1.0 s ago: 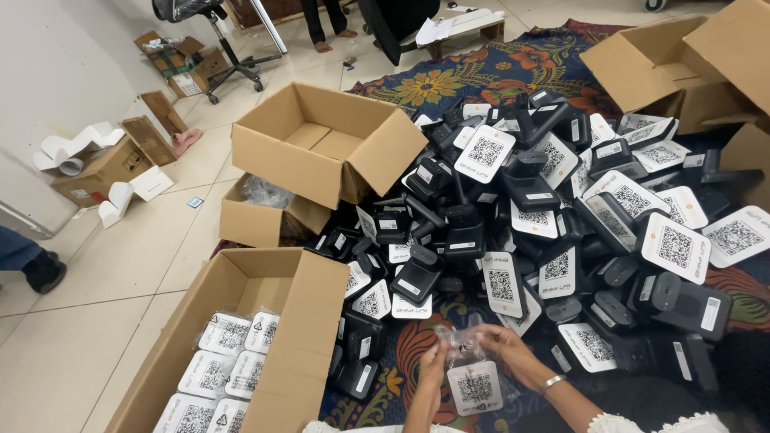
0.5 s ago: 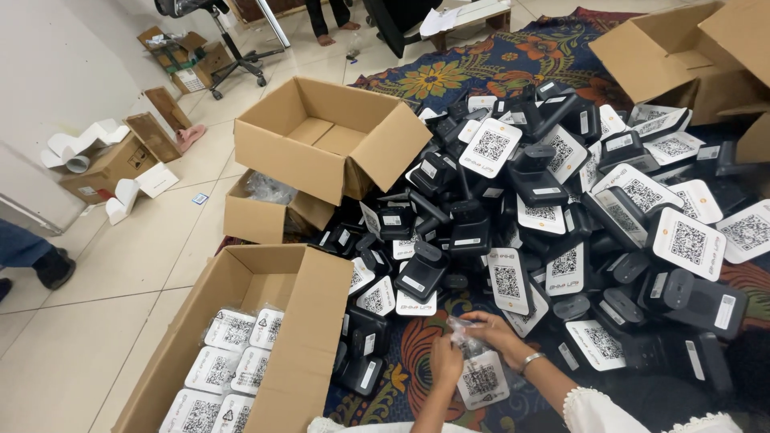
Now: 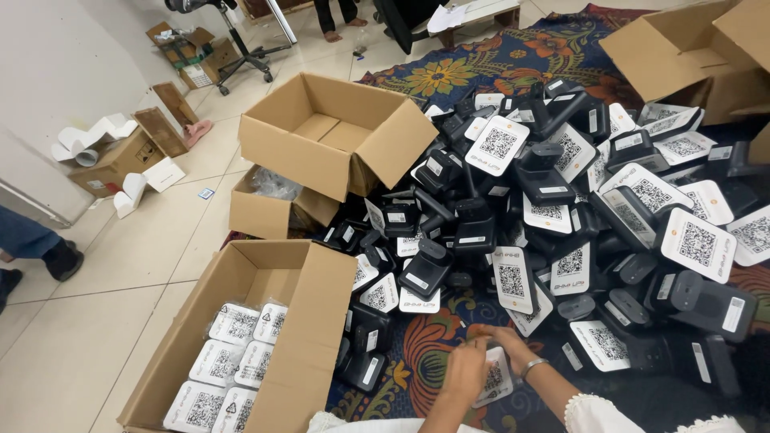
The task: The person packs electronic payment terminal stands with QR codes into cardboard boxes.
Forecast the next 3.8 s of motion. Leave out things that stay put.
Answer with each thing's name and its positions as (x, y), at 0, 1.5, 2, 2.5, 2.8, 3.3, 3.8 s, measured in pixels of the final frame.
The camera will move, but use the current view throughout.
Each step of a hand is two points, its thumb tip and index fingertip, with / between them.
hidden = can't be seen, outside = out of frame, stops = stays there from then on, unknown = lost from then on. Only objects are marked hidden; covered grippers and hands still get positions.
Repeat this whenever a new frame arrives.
plastic-wrapped QR code payment terminal stand: (493, 376) (314, 309) (243, 320) (278, 277) (283, 278) (280, 282) (272, 286)
left hand: (491, 365)/(483, 347) (311, 326)/(296, 314) (246, 337)/(236, 338) (287, 291)/(271, 287) (293, 295)/(274, 294) (274, 295)/(273, 299) (282, 305)/(285, 306)
right hand: (481, 328)/(474, 333) (319, 334)/(329, 298) (307, 346)/(287, 334) (279, 319)/(285, 305) (294, 293)/(297, 257) (297, 307)/(283, 292) (287, 307)/(280, 304)

